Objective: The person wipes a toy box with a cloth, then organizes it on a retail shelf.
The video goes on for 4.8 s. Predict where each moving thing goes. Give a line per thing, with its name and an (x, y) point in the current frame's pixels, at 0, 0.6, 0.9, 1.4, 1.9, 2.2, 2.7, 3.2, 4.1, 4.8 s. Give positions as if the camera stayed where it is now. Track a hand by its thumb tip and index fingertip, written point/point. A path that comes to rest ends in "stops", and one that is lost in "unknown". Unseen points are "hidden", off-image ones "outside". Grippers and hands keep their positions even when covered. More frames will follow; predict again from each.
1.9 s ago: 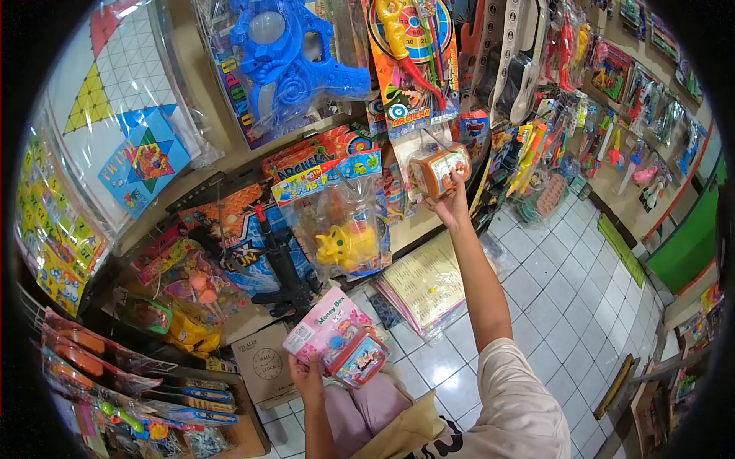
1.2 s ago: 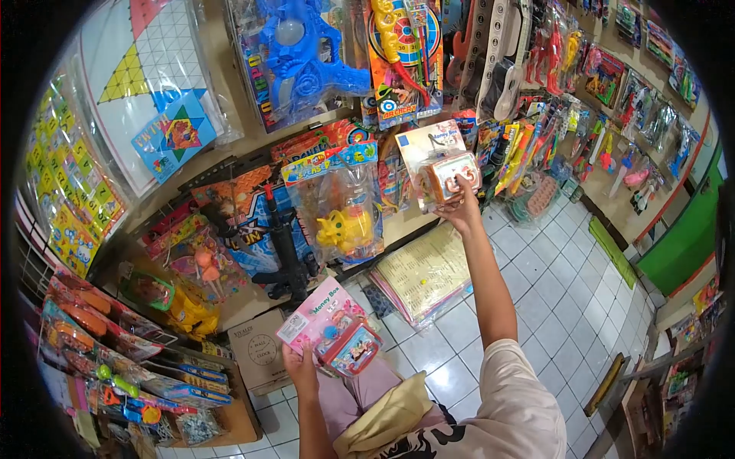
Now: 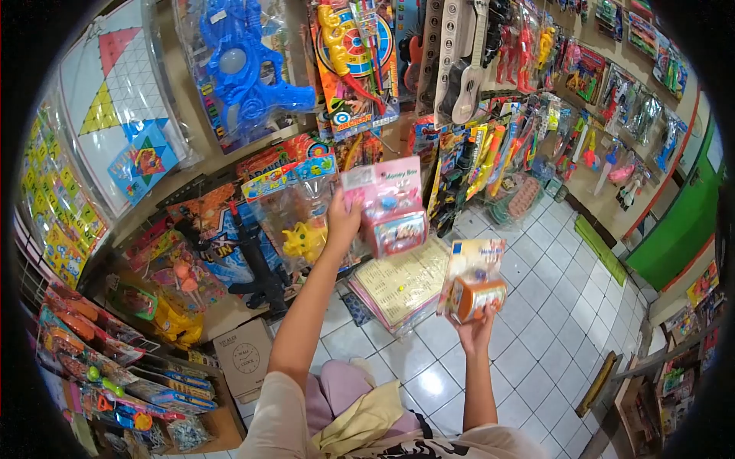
packaged orange money box: (474, 286) (477, 300) (470, 302) (432, 287) (365, 325) (300, 370) (272, 421) (323, 427) (307, 436) (312, 437)
packaged pink money box: (388, 210) (404, 184) (396, 180) (379, 161) (379, 169) stops
yellow cloth: (362, 420) (362, 420) (362, 420) (362, 420) (362, 420) (357, 428) (424, 386) (389, 407) (377, 410) (386, 383)
left hand: (361, 198)/(356, 189) (379, 174)/(374, 166) (374, 171)/(369, 164) (363, 165)/(352, 157) (318, 309)/(325, 304) (260, 356)/(268, 350) (240, 392)/(250, 390) (336, 394)/(341, 391) (318, 451)/(289, 412) (304, 431)/(285, 410)
right hand: (490, 307)/(478, 291) (492, 317)/(479, 306) (484, 320)/(474, 310) (443, 315)/(454, 302) (388, 348)/(407, 325) (359, 433)/(351, 391) (425, 402)/(425, 408) (357, 431)/(366, 423) (349, 440)/(351, 407) (361, 400)/(352, 383)

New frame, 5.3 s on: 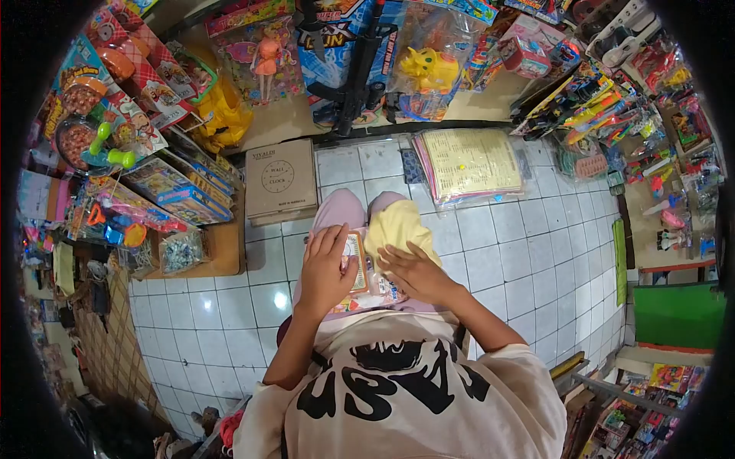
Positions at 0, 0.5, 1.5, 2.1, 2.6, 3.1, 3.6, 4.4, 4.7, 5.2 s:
packaged orange money box: (362, 271) (368, 265) (363, 268) (364, 265) (364, 265) (354, 249) stops
yellow cloth: (401, 233) (435, 285) (439, 262) (441, 262) (433, 249) (419, 273) (412, 264) (417, 264) (421, 256) (422, 255)
left hand: (352, 260)/(346, 227) (354, 257)/(346, 223) (356, 259)/(347, 227) (354, 256)/(347, 225) (351, 255)/(342, 224) (344, 243)/(324, 217) (341, 239)/(322, 213) (339, 243)/(339, 216) stops
right hand: (390, 278)/(381, 262) (456, 283)/(441, 279) (389, 270)/(375, 252) (383, 261)/(374, 242) (378, 243)/(371, 230) (423, 268)/(412, 261) (410, 273)/(408, 264) (385, 272)/(382, 265) (369, 239)/(370, 235) (370, 239)/(367, 233)

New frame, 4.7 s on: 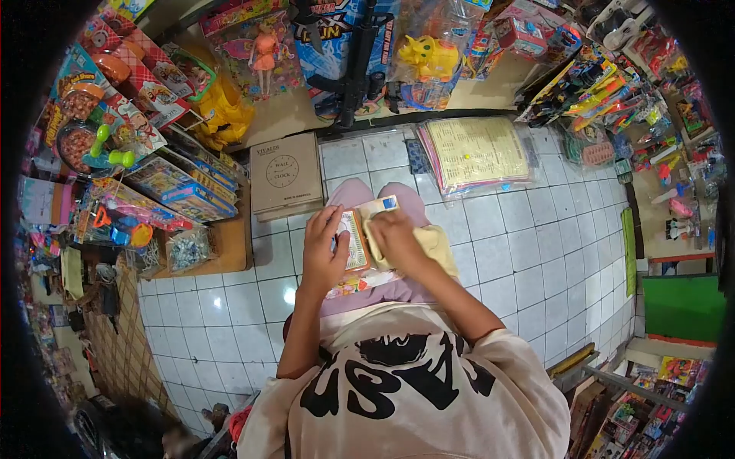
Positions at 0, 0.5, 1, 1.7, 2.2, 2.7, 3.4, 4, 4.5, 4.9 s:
yellow cloth: (427, 246) (429, 243) (427, 246) (423, 247) (426, 249) (428, 250) (428, 249) (428, 252) (393, 249) (425, 248)
right hand: (372, 228)/(373, 225) (373, 229)/(369, 222) (374, 241)/(378, 241) (382, 267)/(375, 255) (378, 265)/(376, 259) (376, 260)/(375, 255) (389, 271)/(382, 265) (376, 257)/(372, 251) (403, 220)/(389, 218) (370, 252)/(364, 225)

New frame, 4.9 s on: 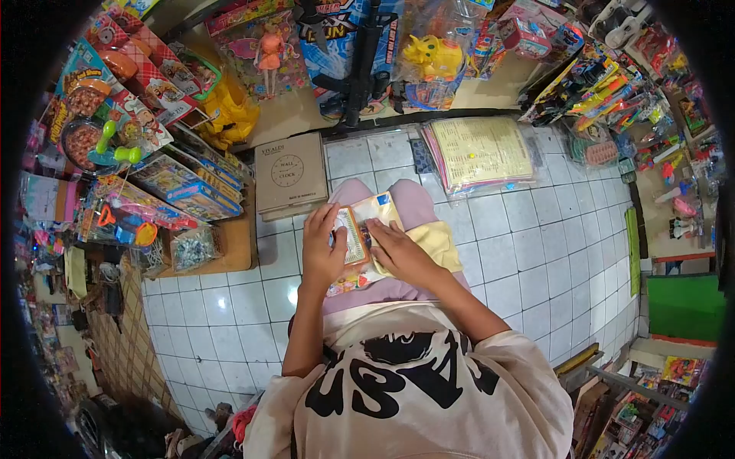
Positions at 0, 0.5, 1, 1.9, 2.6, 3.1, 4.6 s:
yellow cloth: (431, 244) (432, 243) (432, 243) (432, 231) (411, 236) (429, 233) (421, 229)
left hand: (340, 231)/(336, 207) (339, 232)/(336, 206) (342, 234)/(338, 207) (356, 246)/(357, 217) (356, 253)/(356, 223) (350, 238)/(347, 215) (376, 277)/(342, 230)
right hand: (376, 249)/(370, 222) (383, 236)/(376, 216) (405, 235)/(400, 214) (389, 231)/(376, 206) (413, 215)/(408, 187) (439, 214)/(436, 193) (405, 243)/(400, 214)

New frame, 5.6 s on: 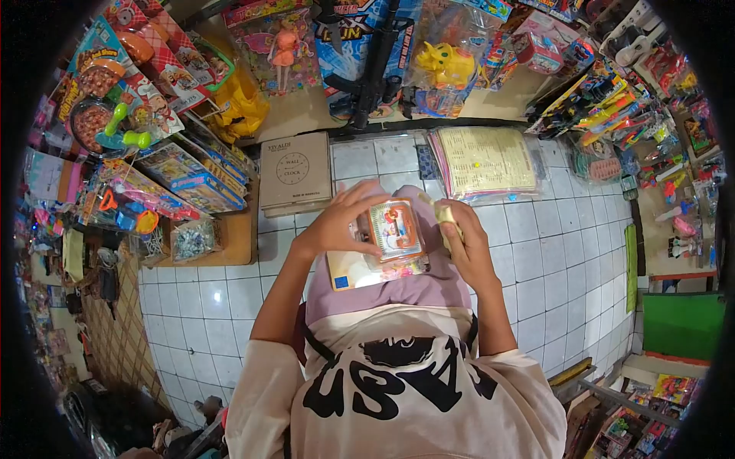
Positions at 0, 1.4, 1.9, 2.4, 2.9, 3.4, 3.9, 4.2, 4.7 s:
packaged orange money box: (382, 239) (391, 226) (393, 228) (391, 228) (391, 227) (390, 227) (389, 228) (391, 229) (386, 245)
yellow cloth: (446, 218) (425, 245) (427, 247) (428, 245) (430, 245) (422, 247) (430, 241) (430, 235) (397, 212)
left hand: (379, 251)/(386, 194) (400, 223)/(380, 185) (390, 207)/(379, 188) (389, 207)/(379, 188) (388, 206)/(378, 188) (387, 206)/(377, 188) (388, 207)/(377, 188) (389, 208)/(379, 188) (371, 204)/(363, 177)
right hand: (444, 226)/(442, 202) (408, 258)/(405, 239) (415, 261)/(412, 245) (420, 258)/(418, 243) (404, 254)/(405, 244) (406, 258)/(403, 244) (418, 255)/(420, 243) (426, 249)/(423, 242) (399, 242)/(400, 209)

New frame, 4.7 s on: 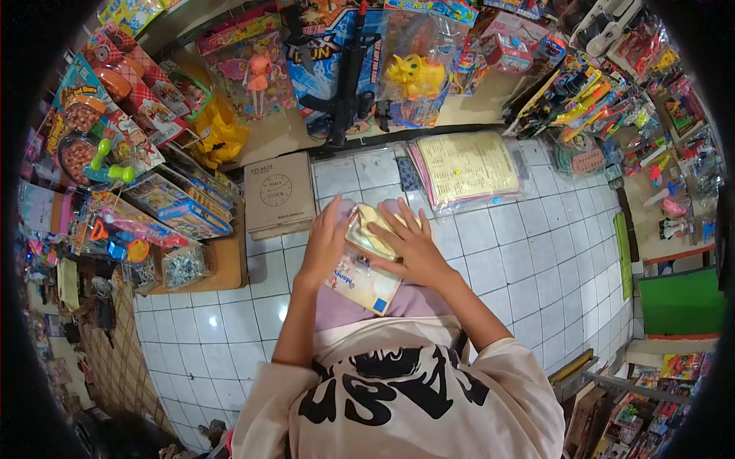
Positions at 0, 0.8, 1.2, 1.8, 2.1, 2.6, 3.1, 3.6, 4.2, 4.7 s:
packaged orange money box: (366, 262) (374, 239) (367, 248) (369, 245) stops
yellow cloth: (373, 228) (442, 214) (367, 226) (370, 216) (410, 228) (375, 207) (412, 231) (411, 227) (381, 231) (400, 252)
left hand: (348, 223)/(339, 196) (352, 290)/(347, 210) (385, 267)/(345, 205) (372, 273)/(344, 213) stops
right hand: (378, 258)/(375, 225) (459, 197)/(440, 186) (370, 245)/(361, 228) (379, 225)/(371, 213) (388, 262)/(379, 248) (384, 214)/(380, 205) (422, 236)/(414, 227) (386, 254)/(378, 244) (395, 243)/(390, 228) (402, 264)/(397, 246)

